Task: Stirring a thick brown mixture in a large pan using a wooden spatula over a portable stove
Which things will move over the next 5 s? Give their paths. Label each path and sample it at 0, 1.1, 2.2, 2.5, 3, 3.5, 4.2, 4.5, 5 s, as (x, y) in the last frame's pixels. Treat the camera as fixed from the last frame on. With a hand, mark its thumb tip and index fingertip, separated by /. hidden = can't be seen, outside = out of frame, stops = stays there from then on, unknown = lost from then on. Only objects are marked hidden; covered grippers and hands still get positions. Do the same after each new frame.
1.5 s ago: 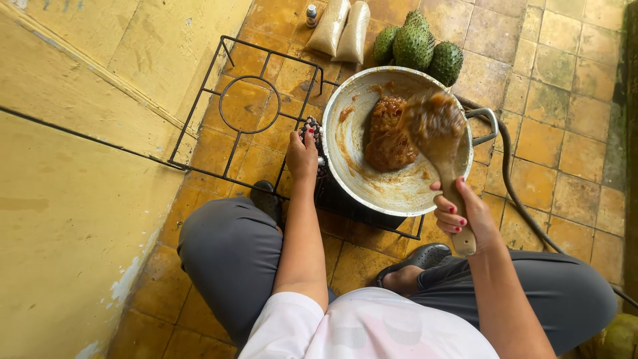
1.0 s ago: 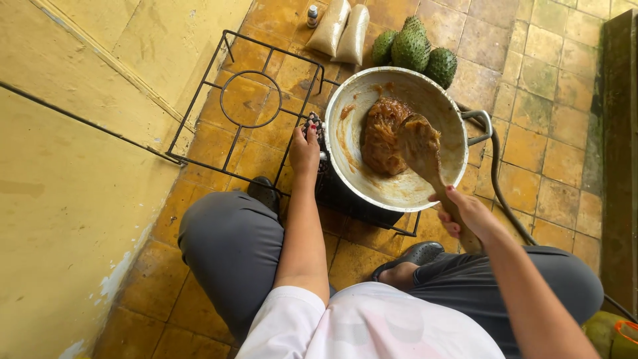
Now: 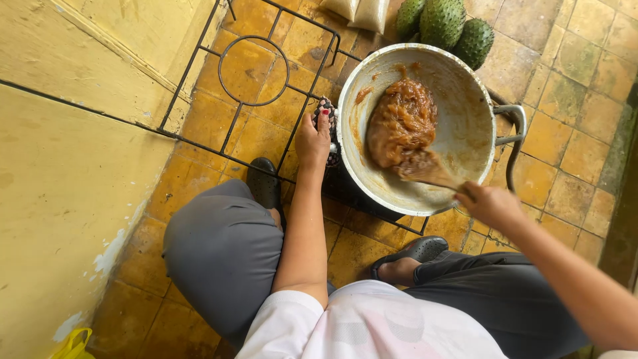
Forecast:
wooden spatula: (444, 179) (485, 183) (508, 168) (426, 187) (406, 112) (436, 187) (447, 189) (442, 188) (492, 170)
right hand: (457, 197)/(462, 195) (502, 197)/(463, 200) (527, 175)/(539, 177) (448, 203)/(451, 192) (407, 122)/(394, 133) (445, 194)/(420, 200) (457, 208)/(454, 216) (462, 210)/(465, 205) (496, 184)/(509, 195)

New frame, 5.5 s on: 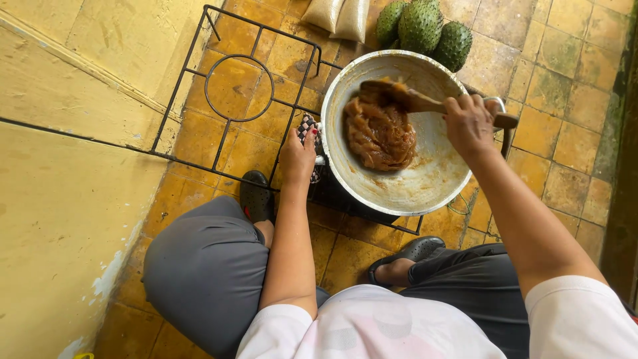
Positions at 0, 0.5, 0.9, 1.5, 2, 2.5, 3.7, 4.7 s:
wooden spatula: (429, 105) (465, 158) (492, 138) (415, 177) (410, 138) (453, 170) (483, 140) (420, 141)
left hand: (312, 129)/(296, 129) (314, 127)/(300, 129) (313, 130)/(309, 139) (315, 124)/(308, 136) (315, 122)/(307, 134) stops
right hand: (451, 112)/(446, 110) (520, 168)/(505, 166) (503, 146)/(517, 143) (426, 191)/(434, 194) (420, 138)/(402, 152) (463, 177)/(439, 192) (485, 150)/(506, 151) (444, 157)/(441, 142)

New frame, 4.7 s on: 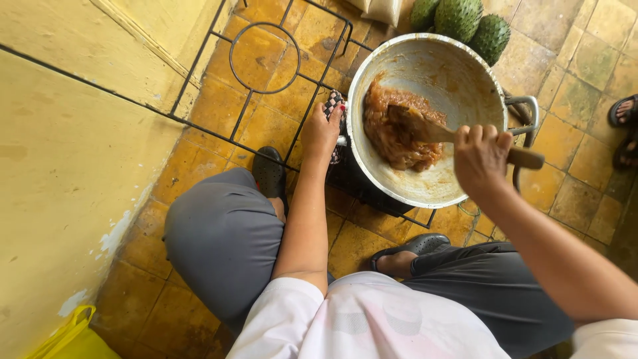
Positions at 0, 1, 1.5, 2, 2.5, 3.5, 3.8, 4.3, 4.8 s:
wooden spatula: (447, 136) (468, 169) (411, 134) (471, 172) (458, 178) (456, 170) (410, 135) (465, 162) (458, 175)
right hand: (469, 154)/(468, 138) (477, 178)/(489, 176) (418, 131)/(400, 152) (479, 175)/(457, 190) (466, 179)/(443, 202) (463, 180)/(472, 184) (413, 143)/(405, 159) (473, 159)/(452, 175) (467, 179)/(449, 202)

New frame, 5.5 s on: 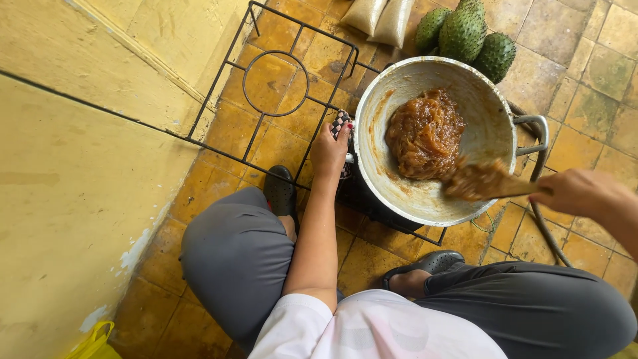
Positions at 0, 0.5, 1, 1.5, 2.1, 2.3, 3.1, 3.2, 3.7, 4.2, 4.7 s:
wooden spatula: (513, 186) (409, 148) (454, 192) (451, 170) (500, 183) (524, 189) (473, 155) (490, 170) (517, 181) (410, 165) (469, 176)
left hand: (348, 124)/(336, 130) (347, 121)/(336, 131) (345, 121)/(334, 130) (347, 121)/(334, 124) (346, 122)/(332, 123) (344, 123)/(327, 121) (343, 125)/(323, 124) (343, 125)/(323, 124) (344, 125)/(328, 125) stops
right hand: (529, 196)/(537, 193) (412, 159)/(411, 173) (462, 195)/(439, 208) (449, 189)/(458, 185) (514, 200)/(513, 205) (546, 204)/(532, 217) (511, 172)/(487, 151) (536, 196)/(506, 165) (528, 191)/(537, 191) (413, 177)/(413, 183) (475, 177)/(454, 179)

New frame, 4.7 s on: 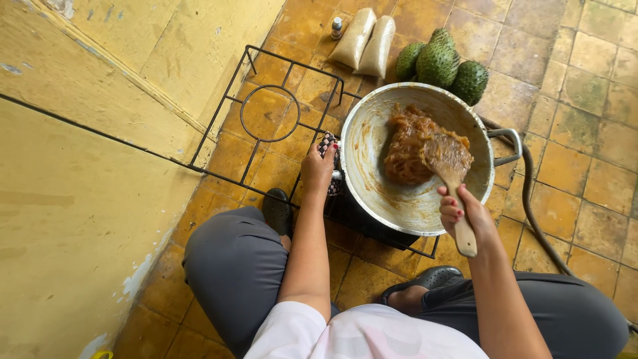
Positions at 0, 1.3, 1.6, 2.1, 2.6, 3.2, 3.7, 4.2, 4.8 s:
wooden spatula: (454, 186) (496, 192) (509, 193) (401, 187) (425, 167) (493, 208) (456, 129) (458, 181) (427, 198)
right hand: (459, 187)/(440, 190) (499, 200)/(509, 196) (515, 199)/(526, 203) (405, 201)/(408, 210) (429, 163)/(412, 172) (494, 216)/(509, 230) (469, 137)/(465, 134) (494, 199)/(471, 183) (457, 218)/(449, 214)

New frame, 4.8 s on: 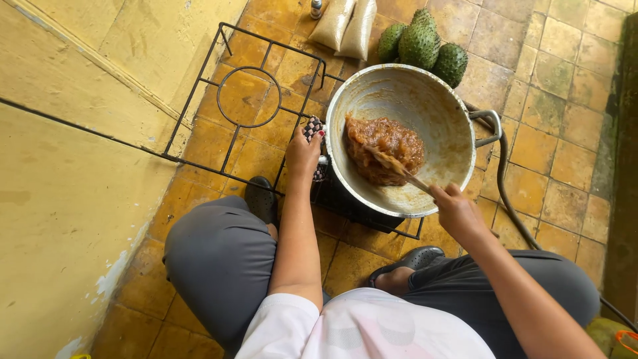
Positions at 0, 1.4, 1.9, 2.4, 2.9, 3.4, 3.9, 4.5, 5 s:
wooden spatula: (414, 181) (386, 153) (439, 176) (433, 195) (497, 147) (422, 180) (396, 137) (454, 165) (449, 171)
left hand: (319, 132)/(303, 128) (318, 130)/(307, 135) (321, 130)/(310, 134) (323, 130)/(311, 131) (321, 132)/(310, 134) (324, 131)/(312, 138) (322, 130)/(310, 137) (322, 130)/(310, 134) (324, 129)/(313, 132)
right hand: (443, 200)/(435, 196) (386, 149)/(377, 165) (448, 173)/(426, 183) (437, 190)/(422, 211) (500, 154)/(518, 164) (428, 192)/(437, 192) (401, 137)/(383, 146) (461, 160)/(433, 178) (466, 187)/(466, 200)

